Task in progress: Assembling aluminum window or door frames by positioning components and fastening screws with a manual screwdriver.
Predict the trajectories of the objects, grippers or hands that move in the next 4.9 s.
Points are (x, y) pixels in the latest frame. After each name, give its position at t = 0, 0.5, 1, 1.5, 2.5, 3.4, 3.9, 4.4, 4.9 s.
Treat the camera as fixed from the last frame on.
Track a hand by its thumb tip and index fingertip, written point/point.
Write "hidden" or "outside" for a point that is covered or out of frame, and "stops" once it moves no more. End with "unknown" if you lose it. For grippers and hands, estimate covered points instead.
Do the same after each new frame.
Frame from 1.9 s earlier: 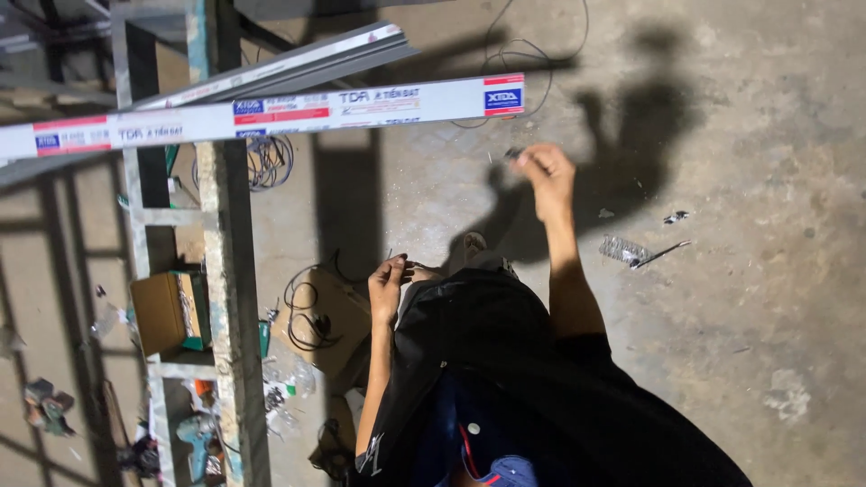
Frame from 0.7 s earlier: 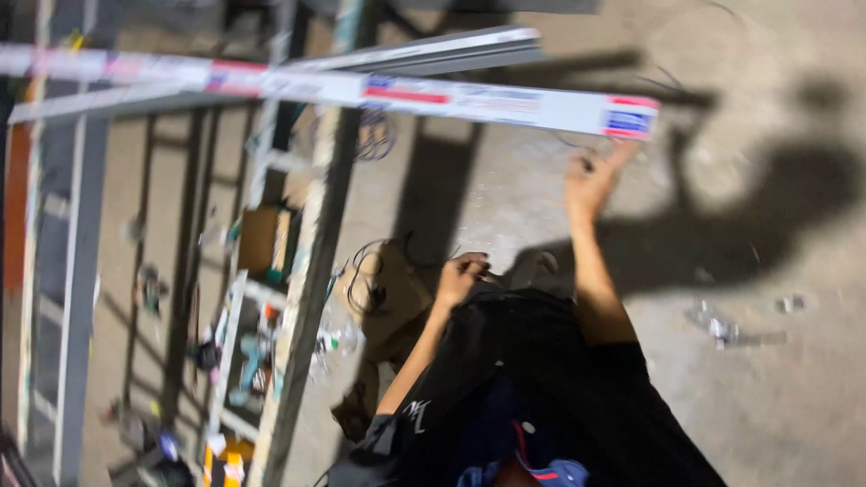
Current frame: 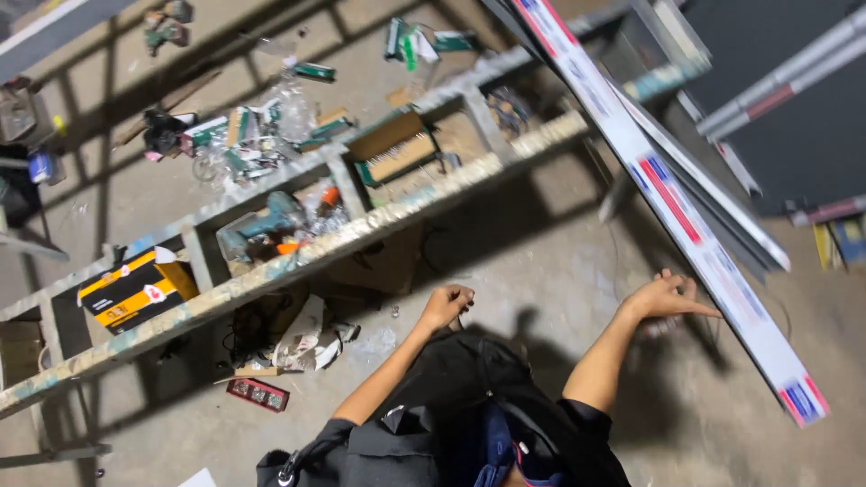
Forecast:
orange-handled screwdriver: hidden (318, 214) (318, 214) (318, 214) (381, 236) (524, 243) (492, 170) (473, 149) (473, 146)
small metal bracket: (567, 257) (453, 164) stops
left hand: (471, 295)/(474, 297) (377, 267)/(382, 266) (396, 258)/(400, 256) (398, 271)/(402, 269) (284, 199)/(288, 192) (390, 140)/(390, 137) (406, 162)/(405, 162) (384, 153)/(388, 153) (405, 153)/(402, 158)
right hand: (677, 278)/(717, 314) (453, 149)/(457, 132) (469, 181)/(470, 174) (430, 209)/(426, 205) (392, 210)/(391, 207) (520, 240)/(512, 245) (489, 169)/(482, 172) (471, 148)/(462, 159) (472, 145)/(466, 152)

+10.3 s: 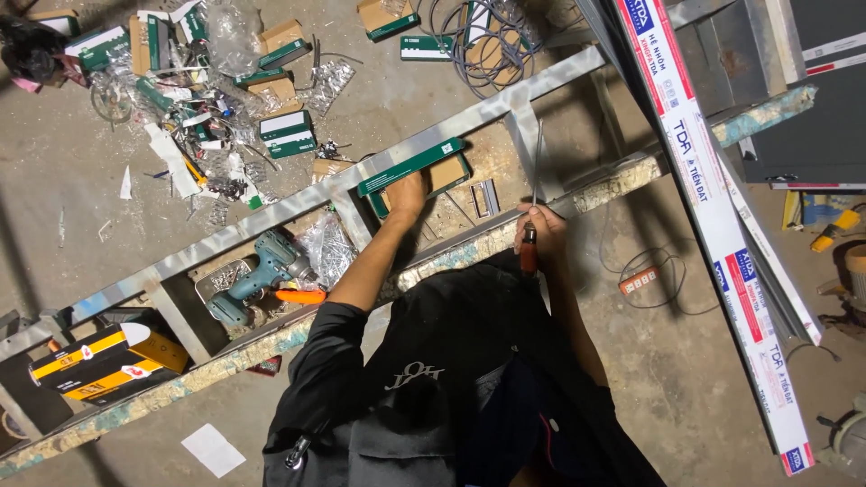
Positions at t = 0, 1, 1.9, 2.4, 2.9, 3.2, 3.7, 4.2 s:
orange-handled screwdriver: (532, 216) (592, 364) outside outside outside outside outside outside
small screws: hidden (572, 330) outside (826, 429) outside outside outside outside
left hand: (423, 179)/(420, 185) (578, 328)/(581, 331) outside (830, 425)/(825, 434) outside outside outside outside
right hand: (534, 207)/(519, 208) (577, 380)/(588, 364) outside outside outside outside outside outside

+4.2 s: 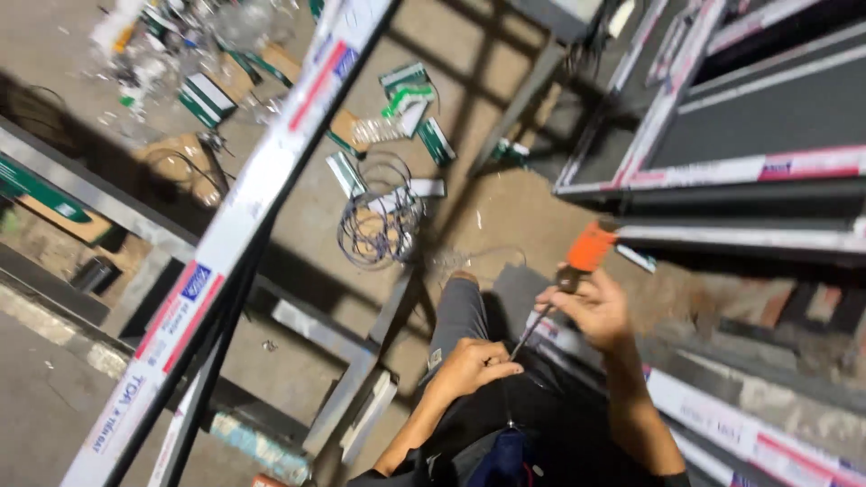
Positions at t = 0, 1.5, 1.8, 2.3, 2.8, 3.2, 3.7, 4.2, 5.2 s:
orange-handled screwdriver: (566, 281) outside outside outside outside outside outside outside outside
small screws: (510, 361) hidden hidden outside outside outside outside outside hidden
left hand: (519, 370)/(505, 366) outside outside outside outside outside outside outside outside
right hand: (553, 298)/(563, 264) outside outside outside outside outside outside outside outside

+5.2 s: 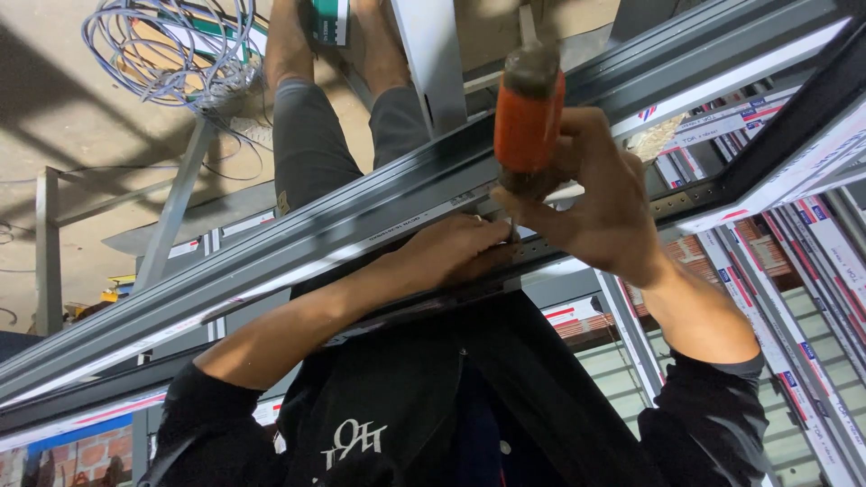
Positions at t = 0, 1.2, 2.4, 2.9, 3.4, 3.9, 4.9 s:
orange-handled screwdriver: (525, 142) (510, 108) (577, 92) (771, 151) (768, 171) (775, 173) (591, 131)
small screws: hidden hidden (515, 237) (514, 234) (512, 232) (517, 232) (530, 246)
left hand: (510, 252)/(506, 248) (522, 243)/(507, 234) (523, 250)/(521, 238) (482, 225)/(503, 234) (494, 239)/(520, 231) (499, 244)/(524, 227) (528, 255)/(537, 244)
right hand: (499, 198)/(530, 141) (503, 189)/(508, 197) (554, 186)/(572, 54) (737, 170)/(777, 112) (745, 188)/(787, 135) (778, 183)/(817, 131) (551, 179)/(597, 89)

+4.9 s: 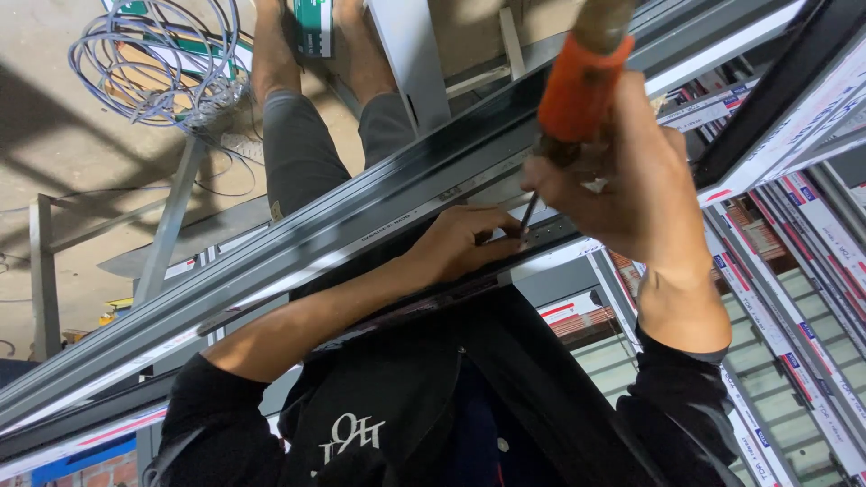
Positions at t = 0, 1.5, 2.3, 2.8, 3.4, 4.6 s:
orange-handled screwdriver: (568, 119) (498, 114) (521, 114) (499, 102) (606, 91) (768, 153)
small screws: (521, 238) hidden hidden (513, 231) hidden (529, 219)
left hand: (519, 247)/(527, 236) (516, 243)/(508, 236) (522, 233)/(519, 226) (521, 234)/(518, 241) (535, 226)/(542, 216) (514, 226)/(536, 215)
right hand: (533, 168)/(571, 79) (492, 187)/(486, 174) (505, 195)/(479, 96) (466, 140)/(464, 47) (651, 51)/(634, 0) outside/(823, 121)

